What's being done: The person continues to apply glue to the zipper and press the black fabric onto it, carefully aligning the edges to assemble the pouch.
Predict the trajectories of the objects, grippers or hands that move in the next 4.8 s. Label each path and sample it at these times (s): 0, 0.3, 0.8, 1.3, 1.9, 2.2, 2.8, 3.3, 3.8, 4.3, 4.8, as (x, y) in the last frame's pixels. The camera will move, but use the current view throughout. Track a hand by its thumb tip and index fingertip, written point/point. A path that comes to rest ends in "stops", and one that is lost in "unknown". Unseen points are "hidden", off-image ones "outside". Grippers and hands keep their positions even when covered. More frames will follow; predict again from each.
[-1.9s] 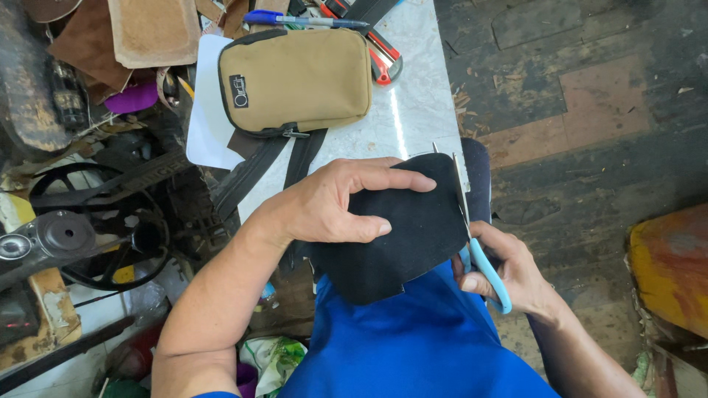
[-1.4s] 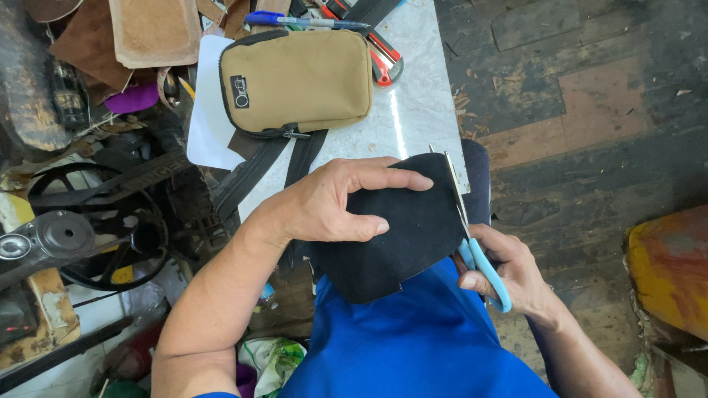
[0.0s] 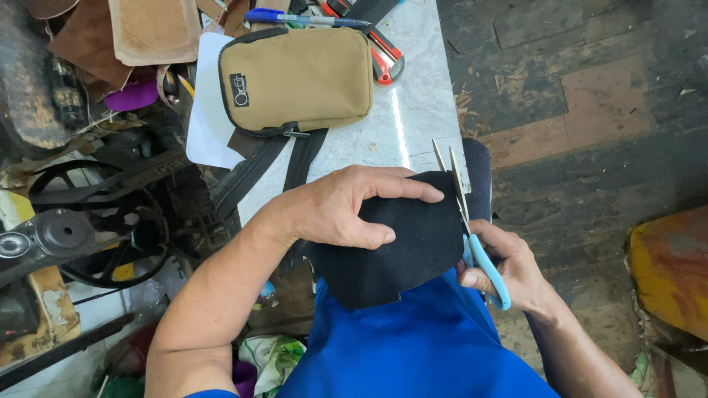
black fabric piece: (398, 243) (395, 243) (387, 252) (379, 261) (343, 117) (355, 132) (401, 168) (386, 152) (393, 162) (398, 170) (390, 169)
light blue scissors: (469, 234) (468, 234) (479, 246) (491, 254) (444, 228) (448, 245) (474, 267) (472, 239) (461, 224) (461, 218) (460, 224)
left hand: (384, 233)/(437, 194) (376, 235)/(433, 196) (373, 244)/(433, 214) (367, 250)/(432, 235) (338, 220)/(347, 205) (386, 244)/(403, 208) (357, 213)/(379, 159) (359, 208)/(371, 171) (379, 183)/(398, 172) (382, 189)/(402, 178) (375, 184)/(395, 175)
right hand: (452, 286)/(446, 244) (458, 284)/(448, 243) (485, 294)/(463, 246) (507, 304)/(477, 255) (443, 270)/(422, 245) (446, 299)/(423, 259) (472, 328)/(448, 275) (460, 288)/(445, 251) (447, 275)/(434, 232) (449, 271)/(434, 222) (448, 274)/(436, 232)

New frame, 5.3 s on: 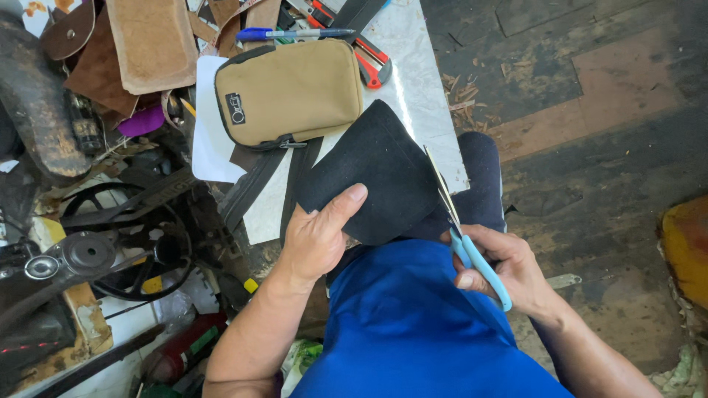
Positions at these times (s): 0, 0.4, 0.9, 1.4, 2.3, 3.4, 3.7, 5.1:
black fabric piece: (374, 175) (375, 177) (382, 180) (381, 177) (392, 190) (405, 196) (405, 195) (394, 177)
light blue scissors: (457, 230) (459, 235) (457, 234) (456, 229) (457, 227) (465, 225) (467, 226) (476, 218)
left hand: (355, 188)/(367, 171) (357, 188)/(360, 162) (368, 192)/(377, 167) (368, 187)/(377, 164) (380, 200)/(391, 179) (384, 211)/(395, 187) (388, 213)/(399, 189) (361, 185)/(374, 182)
right hand: (450, 282)/(441, 237) (454, 289)/(446, 244) (451, 288)/(440, 246) (447, 281)/(441, 242) (445, 279)/(435, 241) (445, 275)/(435, 234) (450, 274)/(438, 236) (469, 272)/(446, 237)

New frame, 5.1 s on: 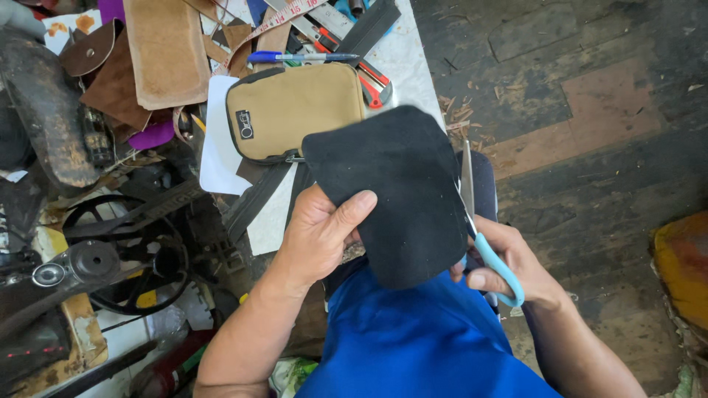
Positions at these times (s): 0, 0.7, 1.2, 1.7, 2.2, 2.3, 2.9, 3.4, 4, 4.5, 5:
black fabric piece: (396, 190) (404, 189) (403, 190) (442, 207) (368, 192) (343, 195) (272, 198) (271, 188) (269, 184) (277, 181) (281, 184)
light blue scissors: (473, 230) (475, 223) (475, 222) (477, 154) (370, 126) (352, 126) (365, 183) (365, 185) (370, 201) (376, 202) (380, 198)
left hand: (365, 197)/(377, 194) (375, 206)/(387, 207) (371, 207)/(387, 205) (391, 217)/(409, 228) (324, 228)/(340, 219) (296, 220)/(317, 204) (241, 215)/(248, 188) (242, 208)/(240, 175) (241, 206)/(246, 174) (246, 206)/(250, 176) (244, 209)/(267, 185)
right hand: (467, 282)/(445, 248) (462, 264)/(450, 231) (455, 265)/(446, 235) (455, 257)/(458, 236) (399, 242)/(393, 221) (386, 243)/(379, 223) (363, 249)/(355, 210) (366, 251)/(355, 211) (368, 260)/(358, 224) (372, 255)/(365, 225) (374, 243)/(367, 212)

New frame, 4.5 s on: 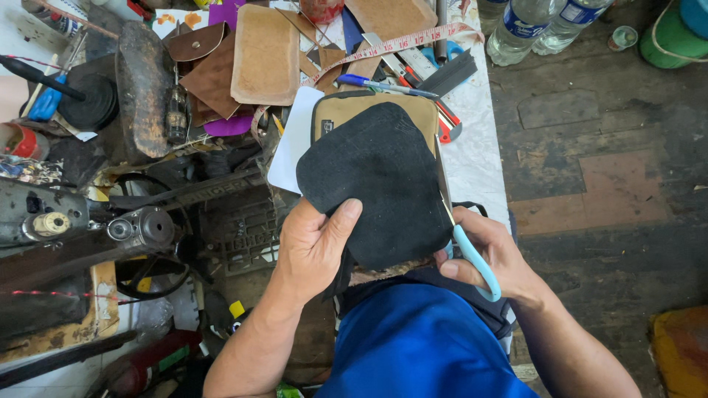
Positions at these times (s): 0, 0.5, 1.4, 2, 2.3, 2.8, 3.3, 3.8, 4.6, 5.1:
black fabric piece: (376, 185) (380, 187) (410, 211) (341, 141) (271, 51) (289, 145) (346, 227) (397, 234) (454, 201) (449, 203)
light blue scissors: (454, 221) (456, 219) (440, 134) (376, 125) (329, 83) (349, 64) (357, 76) (367, 72) stops
left hand: (344, 201)/(351, 176) (343, 202)/(365, 186) (394, 235)/(403, 229) (327, 169)/(340, 158) (285, 88)/(312, 97) (275, 167)/(284, 164) (328, 220)/(318, 175) (385, 207)/(375, 202) (393, 179)/(405, 171) (384, 195)/(394, 172)
right hand: (438, 270)/(432, 242) (439, 260)/(435, 231) (434, 207)/(437, 186) (376, 163)/(384, 130) (331, 106)/(328, 93) (343, 68)/(339, 36) (371, 76)/(364, 68) (420, 202)/(387, 166) (483, 178)/(487, 177) (484, 185)/(494, 184)

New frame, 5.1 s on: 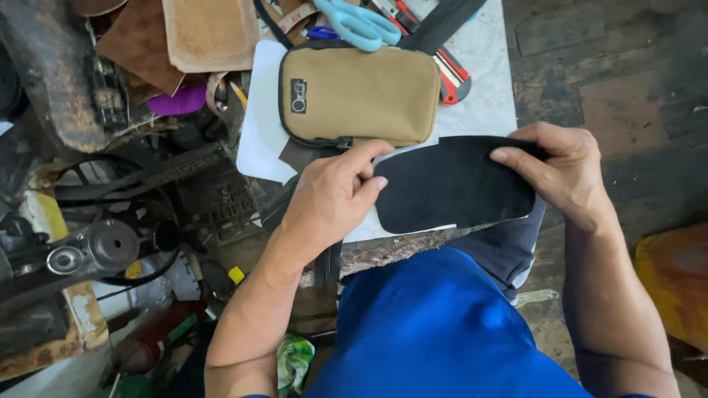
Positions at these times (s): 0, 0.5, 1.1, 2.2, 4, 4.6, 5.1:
black fabric piece: (456, 182) (463, 181) (462, 179) (435, 186) (460, 210) stops
glass jar of orange glue: hidden hidden hidden hidden (389, 98) (440, 172) (425, 127)
dark round jar lid: hidden hidden hidden hidden hidden (573, 21) (470, 54)
short black zipper: (327, 263) (327, 263) (327, 263) (337, 185) hidden (343, 202) (345, 172)
left hand: (380, 181)/(390, 153) (405, 215)/(407, 204) (400, 223)/(394, 217) (349, 207)/(345, 199) (445, 166)/(337, 65) (466, 212)/(431, 141) (431, 164)/(389, 99)
right hand: (495, 153)/(507, 152) (502, 153)/(515, 150) (504, 139)/(530, 141) (459, 164)/(471, 141) unknown

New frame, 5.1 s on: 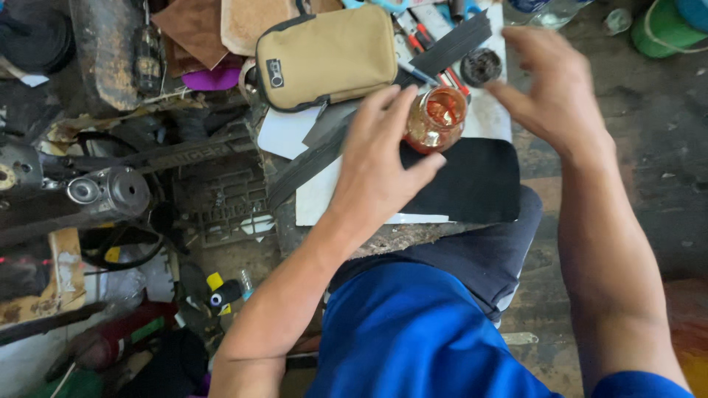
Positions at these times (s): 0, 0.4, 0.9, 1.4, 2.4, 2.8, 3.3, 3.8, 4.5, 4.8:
black fabric piece: (462, 182) (431, 181) (437, 174) stops
short black zipper: (360, 152) (366, 128) (348, 194) (349, 203) (408, 195) (415, 195) (400, 184) (376, 179) (371, 178) (369, 183)
left hand: (436, 156)/(407, 92) (360, 151)/(352, 152) (363, 183)/(356, 162) (355, 210)/(352, 175) (424, 246)/(423, 163) (420, 213)/(428, 159) (403, 193)/(414, 152) (383, 175)/(387, 132) (380, 181)/(390, 145) (377, 190)/(393, 161)
right hand: (492, 89)/(498, 42) (449, 170)/(463, 159) (466, 150)/(437, 106) (481, 109)/(479, 73) (427, 213)/(463, 158) (460, 219)/(482, 176) (496, 211)/(494, 177) (471, 199)/(467, 174) (466, 197)/(459, 175) (461, 202)/(451, 177)

